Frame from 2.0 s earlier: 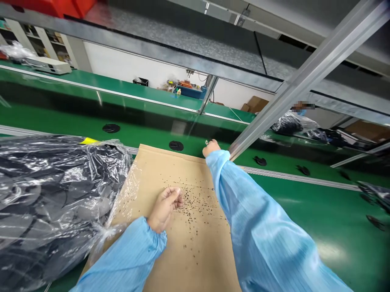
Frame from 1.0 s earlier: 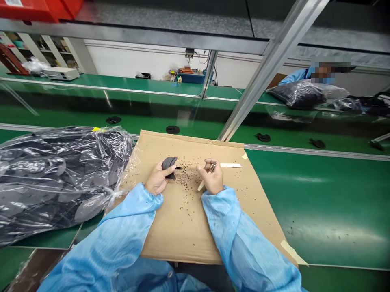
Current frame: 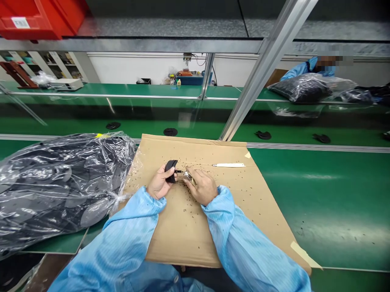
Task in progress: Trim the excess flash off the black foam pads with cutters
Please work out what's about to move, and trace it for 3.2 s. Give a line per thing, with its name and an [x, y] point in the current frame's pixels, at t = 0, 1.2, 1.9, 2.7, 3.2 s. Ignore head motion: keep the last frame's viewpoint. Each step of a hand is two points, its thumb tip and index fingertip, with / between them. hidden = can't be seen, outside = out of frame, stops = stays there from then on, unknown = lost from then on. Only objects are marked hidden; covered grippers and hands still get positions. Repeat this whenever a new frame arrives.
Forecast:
small metal cutters: [188, 176] [190, 174] [181, 183] stops
right hand: [185, 179]/[185, 168] [188, 178]/[186, 169] [180, 185]/[179, 174] [181, 185]/[179, 176] [185, 187]/[180, 179]

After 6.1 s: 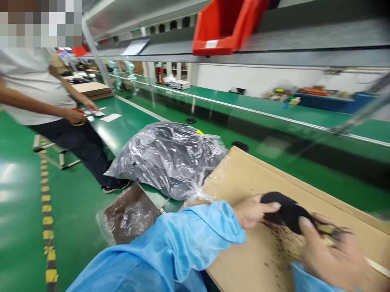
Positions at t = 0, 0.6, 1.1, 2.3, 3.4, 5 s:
small metal cutters: [332, 234] [333, 244] [324, 241] [312, 243] [337, 243] [329, 240]
black foam pad with stem: [279, 206] [266, 209] [264, 210] [265, 209] [274, 153] [259, 154]
flat black oval piece: [297, 217] [295, 221] [287, 218] [289, 215] hidden hidden
left hand: [286, 208]/[284, 201] [300, 226]/[292, 210] [299, 225]/[292, 211] [290, 215]/[287, 218] [300, 172]/[302, 159] [293, 218]/[278, 213]
right hand: [305, 220]/[313, 218] [312, 228]/[309, 231] [305, 227]/[303, 227] [302, 232]/[293, 226] [328, 232]/[320, 229] [321, 230]/[318, 235]

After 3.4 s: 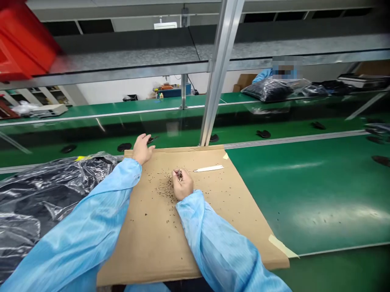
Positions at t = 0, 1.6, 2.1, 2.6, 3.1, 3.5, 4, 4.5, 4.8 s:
small metal cutters: [179, 175] [179, 176] [181, 141] [181, 134] [182, 129] [175, 164] [184, 177] [176, 174] [171, 180]
black foam pad with stem: [150, 140] [140, 147] stops
black foam pad with stem: [214, 138] hidden hidden hidden hidden [156, 162] [159, 178] [154, 177] [153, 177]
left hand: [155, 148]/[153, 139] [163, 178]/[163, 179] [164, 177]/[165, 179] [165, 177]/[168, 180] [164, 176]/[168, 179] [151, 170]/[165, 176] [161, 178]/[163, 176] [158, 174]/[157, 173] [156, 175]/[156, 174]
right hand: [174, 173]/[173, 174] [173, 174]/[175, 177] [179, 143]/[182, 141] unknown

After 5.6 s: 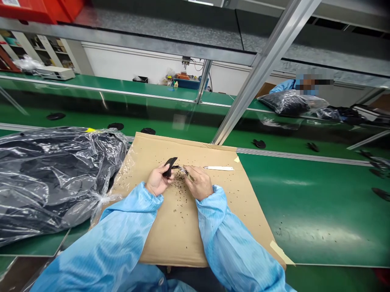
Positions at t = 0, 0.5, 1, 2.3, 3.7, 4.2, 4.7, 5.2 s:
small metal cutters: [184, 172] [185, 171] [189, 170] [176, 180] [107, 179] [111, 175] [169, 147] [192, 174]
flat black oval piece: hidden hidden hidden hidden hidden hidden [150, 144] [178, 169]
right hand: [186, 174]/[182, 167] [185, 174]/[182, 167] [186, 173]/[185, 165] [177, 183]/[172, 179] [116, 178]/[104, 175] [114, 173]/[112, 174] [157, 146]/[159, 140] [190, 172]/[185, 165]

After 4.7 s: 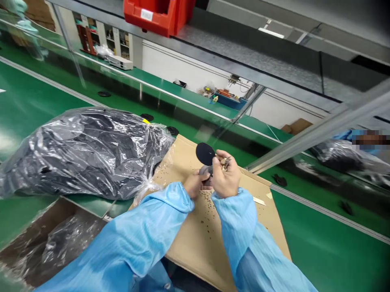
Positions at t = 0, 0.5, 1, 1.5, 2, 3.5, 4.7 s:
small metal cutters: [225, 164] [231, 195] [228, 192] [232, 193] [232, 192] [230, 198] [233, 193]
black foam pad with stem: [206, 172] [207, 177] [204, 176] [208, 183] [210, 185] [213, 185] [213, 181]
flat black oval piece: [205, 153] [217, 185] [218, 183] [215, 184] [217, 185] [221, 186] [218, 181]
left hand: [209, 172]/[210, 172] [211, 172]/[215, 179] [220, 182]/[215, 173] [221, 186]/[216, 178] [223, 189]/[219, 183] [218, 182]/[220, 188] [217, 178]/[214, 175]
right hand: [214, 159]/[215, 152] [229, 192]/[225, 183] [223, 188]/[222, 184] [226, 189]/[224, 185] [222, 189]/[222, 183] [225, 193]/[220, 189] [226, 188]/[225, 182]

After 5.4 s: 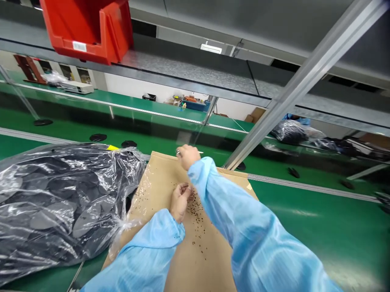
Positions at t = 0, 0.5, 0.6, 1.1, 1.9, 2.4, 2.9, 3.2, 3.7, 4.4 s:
small metal cutters: [179, 154] [240, 174] [248, 171] [239, 179] [215, 200] [212, 205] [208, 201] stops
black foam pad with stem: [187, 169] [181, 156] stops
black foam pad with stem: [241, 166] [241, 166] [241, 166] [227, 176] [196, 198] [190, 187] [192, 190] stops
left hand: [192, 185]/[189, 185] [196, 190]/[191, 189] [197, 191]/[192, 190] [200, 195]/[195, 194] [194, 193]/[198, 196] [191, 189]/[190, 188] stops
right hand: [180, 154]/[180, 153] [239, 175]/[236, 173] [245, 172]/[245, 171] [239, 167]/[240, 166] [212, 198]/[208, 192] [205, 200]/[211, 196] [204, 203]/[207, 189] [203, 203]/[206, 190] [204, 203]/[205, 191] [207, 205]/[203, 193]

